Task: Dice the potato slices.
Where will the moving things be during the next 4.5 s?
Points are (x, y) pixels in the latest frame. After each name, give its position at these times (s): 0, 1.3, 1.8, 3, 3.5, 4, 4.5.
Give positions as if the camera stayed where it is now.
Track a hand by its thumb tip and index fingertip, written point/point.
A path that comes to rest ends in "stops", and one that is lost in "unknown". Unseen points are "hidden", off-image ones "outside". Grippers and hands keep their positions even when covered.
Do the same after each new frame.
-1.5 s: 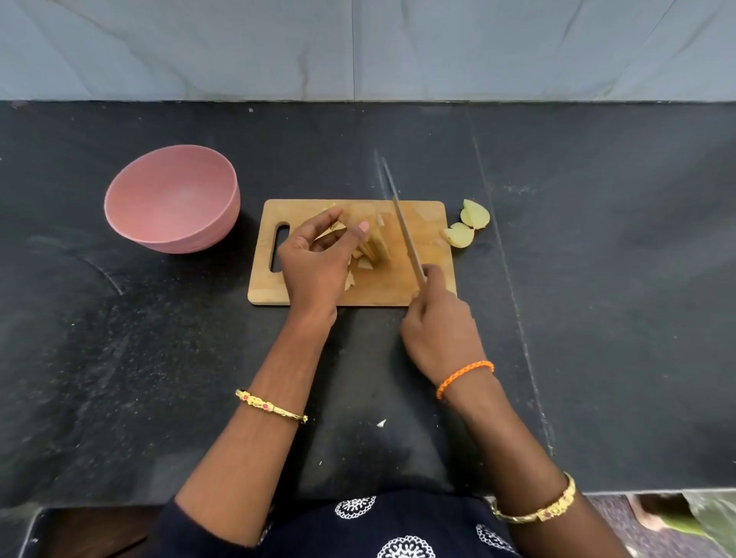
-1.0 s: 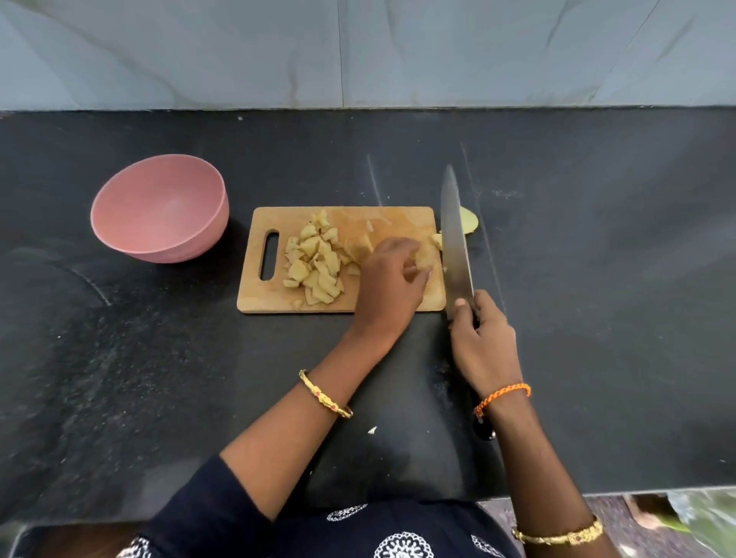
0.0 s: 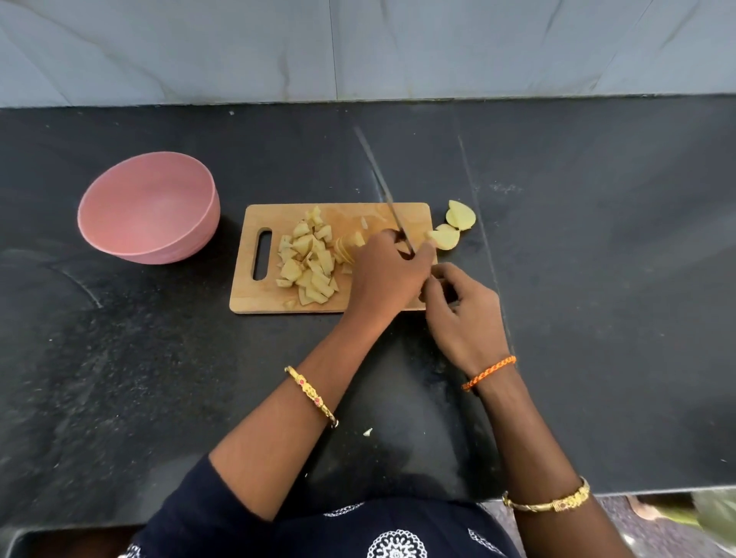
large kitchen knife with black handle: (415, 255) (318, 260) (306, 267) (468, 286) (441, 300) (458, 318) (440, 288)
potato chunk: (405, 249) (405, 262) (405, 262) (417, 262) (405, 260) (399, 261) (395, 259)
small bunch of potato slices: (453, 225) (397, 198) (343, 219) stops
left hand: (432, 239)/(421, 255) (312, 240)/(317, 242) (300, 243)/(306, 244) (423, 269)/(421, 227) (410, 271)/(398, 249) (412, 274)/(406, 260) (400, 268)/(389, 242)
right hand: (429, 272)/(419, 288) (379, 220)/(379, 203) (323, 204)/(317, 210) (473, 271)/(461, 284) (448, 285)/(453, 317) (456, 313)/(462, 333) (437, 281)/(441, 297)

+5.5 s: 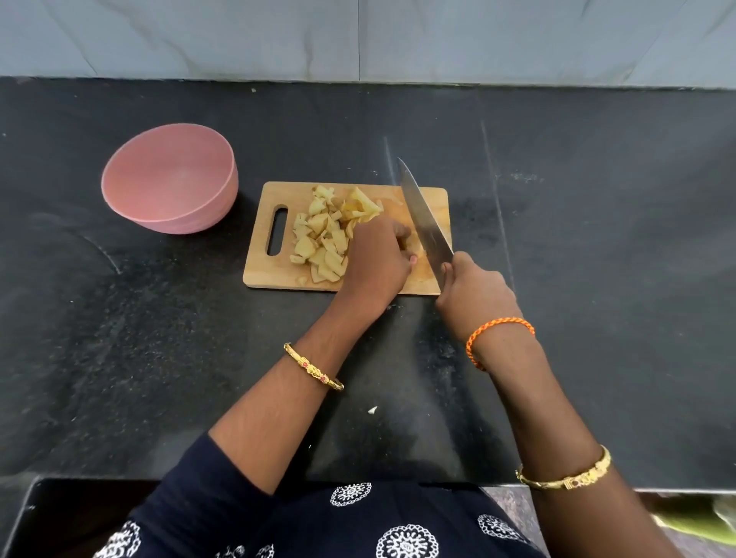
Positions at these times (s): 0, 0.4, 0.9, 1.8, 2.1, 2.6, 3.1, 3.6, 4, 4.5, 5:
large kitchen knife with black handle: (444, 265) (451, 263) (465, 287) (444, 267) (464, 291) (445, 279) (443, 267) (434, 282) (451, 283) (447, 277) (439, 268)
left hand: (411, 252)/(403, 221) (414, 252)/(404, 224) (412, 253)/(403, 225) (412, 253)/(403, 222) (411, 253)/(404, 223) (414, 253)/(403, 223) (415, 252)/(403, 221) (414, 253)/(413, 236) (412, 255)/(401, 230) stops
right hand: (444, 262)/(448, 275) (453, 254)/(454, 275) (465, 281)/(470, 301) (441, 263)/(443, 276) (463, 286)/(467, 308) (446, 271)/(447, 291) (442, 262)/(443, 278) (438, 291)/(441, 289) (451, 280)/(459, 304) (444, 272)/(448, 290) (437, 262)/(441, 273)

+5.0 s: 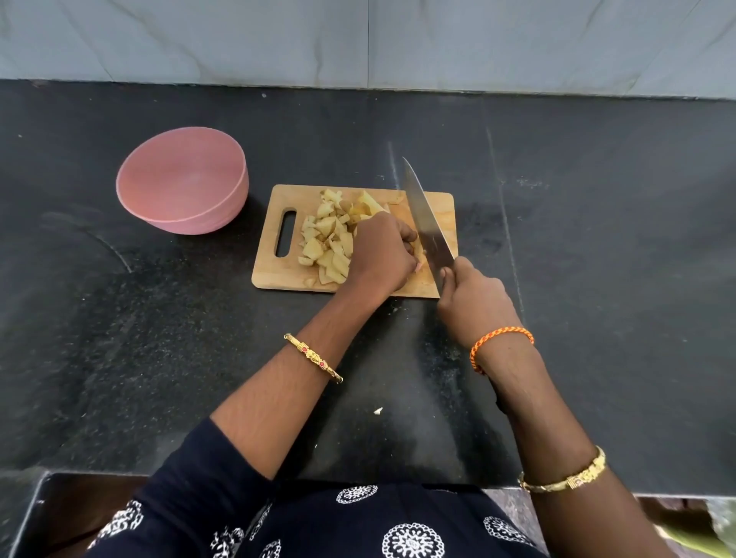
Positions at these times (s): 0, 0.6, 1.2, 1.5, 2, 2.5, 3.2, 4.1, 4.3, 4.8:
large kitchen knife with black handle: (445, 272) (451, 312) (482, 296) (483, 303) (469, 293) (461, 283) (471, 316) (450, 270) (457, 276) (461, 281)
left hand: (418, 259)/(409, 229) (415, 262)/(415, 242) (405, 242)/(448, 232) (414, 256)/(430, 231) (425, 249)/(413, 243) (424, 241)/(417, 238) (413, 241)/(416, 235) (414, 240)/(415, 234) (408, 248)/(411, 248) (413, 241)/(414, 237)
right hand: (443, 266)/(447, 276) (448, 303)/(450, 316) (484, 278)/(487, 311) (484, 286)/(487, 318) (473, 282)/(482, 313) (463, 273)/(465, 298) (467, 303)/(471, 327) (449, 270)/(451, 278) (458, 268)/(464, 291) (459, 275)/(468, 298)

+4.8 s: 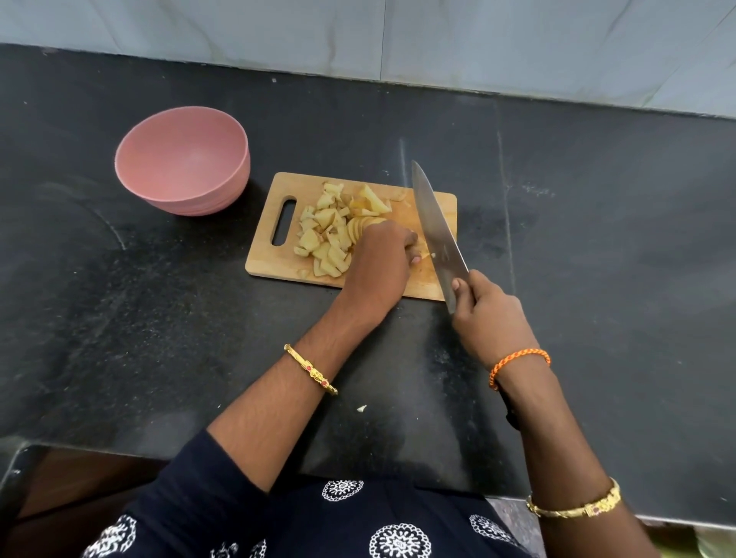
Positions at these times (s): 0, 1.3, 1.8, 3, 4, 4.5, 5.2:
large kitchen knife with black handle: (457, 284) (446, 276) (454, 312) (451, 317) (444, 281) (447, 300) (429, 296)
left hand: (412, 240)/(413, 236) (411, 246)/(409, 231) (405, 247)/(409, 238) (406, 252)/(408, 244) (401, 251)/(406, 243) (403, 255)/(406, 246) (399, 248)/(406, 248)
right hand: (455, 278)/(462, 302) (446, 274)/(451, 291) (454, 309)/(457, 331) (449, 309)/(450, 333) (443, 284)/(443, 297) (448, 296)/(456, 323) (428, 298)/(434, 308)

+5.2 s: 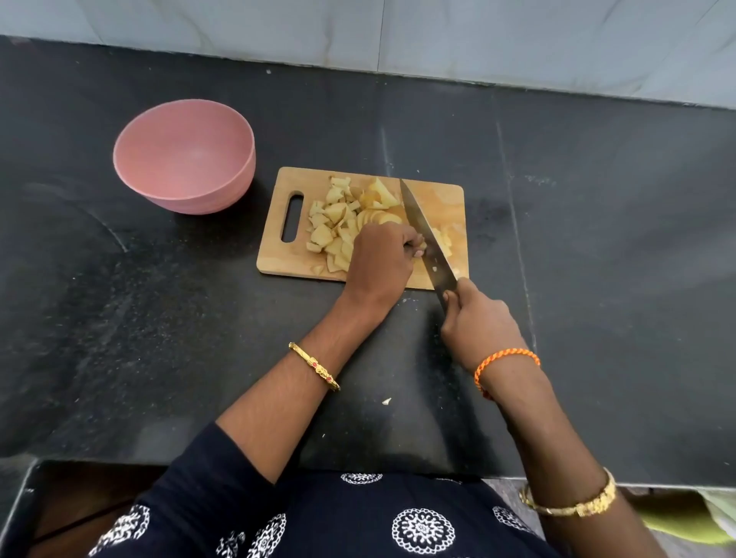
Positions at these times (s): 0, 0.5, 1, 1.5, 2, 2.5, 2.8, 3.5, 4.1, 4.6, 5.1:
large kitchen knife with black handle: (446, 286) (457, 298) (449, 285) (483, 298) (452, 300) (464, 285) (462, 284) (465, 281) (492, 301) (474, 280) (464, 282)
small bunch of potato slices: (381, 194) (381, 194) (381, 194) (381, 194) (381, 194) (387, 187) (394, 187) (382, 177) (439, 223) stops
left hand: (413, 240)/(419, 240) (415, 244)/(410, 223) (412, 244)/(407, 225) (410, 240)/(407, 225) (357, 186)/(356, 171) (379, 188)/(392, 176) (386, 190)/(397, 175) (385, 184)/(378, 184) (438, 206)/(443, 211) (438, 220)/(437, 202) (443, 209)/(430, 206)
right hand: (446, 288)/(450, 298) (459, 293)/(462, 311) (448, 286)/(453, 295) (482, 299)/(486, 321) (456, 300)/(455, 316) (467, 282)/(474, 310) (465, 279)/(471, 306) (467, 274)/(476, 305) (490, 289)/(494, 320) (476, 281)/(483, 306) (470, 304)/(472, 303)

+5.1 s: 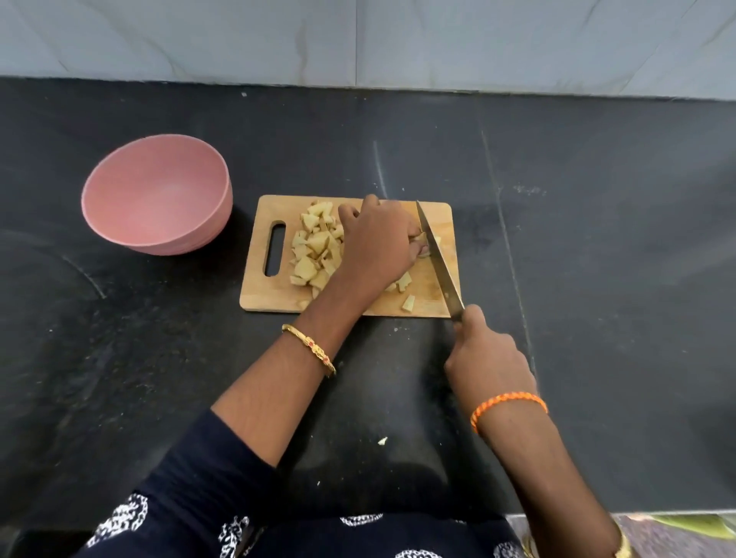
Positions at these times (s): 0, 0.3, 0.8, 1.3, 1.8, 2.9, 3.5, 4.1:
large kitchen knife with black handle: (455, 308) (482, 314) (453, 300) (464, 309) (444, 301) (441, 305) (443, 300) (440, 309)
small bunch of potato slices: (422, 243) (426, 242) (418, 241) (420, 244) (412, 242) stops
left hand: (429, 230)/(416, 227) (428, 234)/(416, 222) (419, 230)/(416, 228) (418, 239)/(412, 234) (409, 229)/(414, 228) (411, 233)/(398, 196) (410, 231)/(405, 208) (411, 233)/(408, 224)
right hand: (463, 331)/(464, 330) (483, 320)/(491, 343) (454, 306)/(461, 320) (463, 310)/(470, 335) (444, 310)/(449, 317) (444, 312)/(445, 319) (445, 324)/(447, 314) (437, 306)/(439, 318)

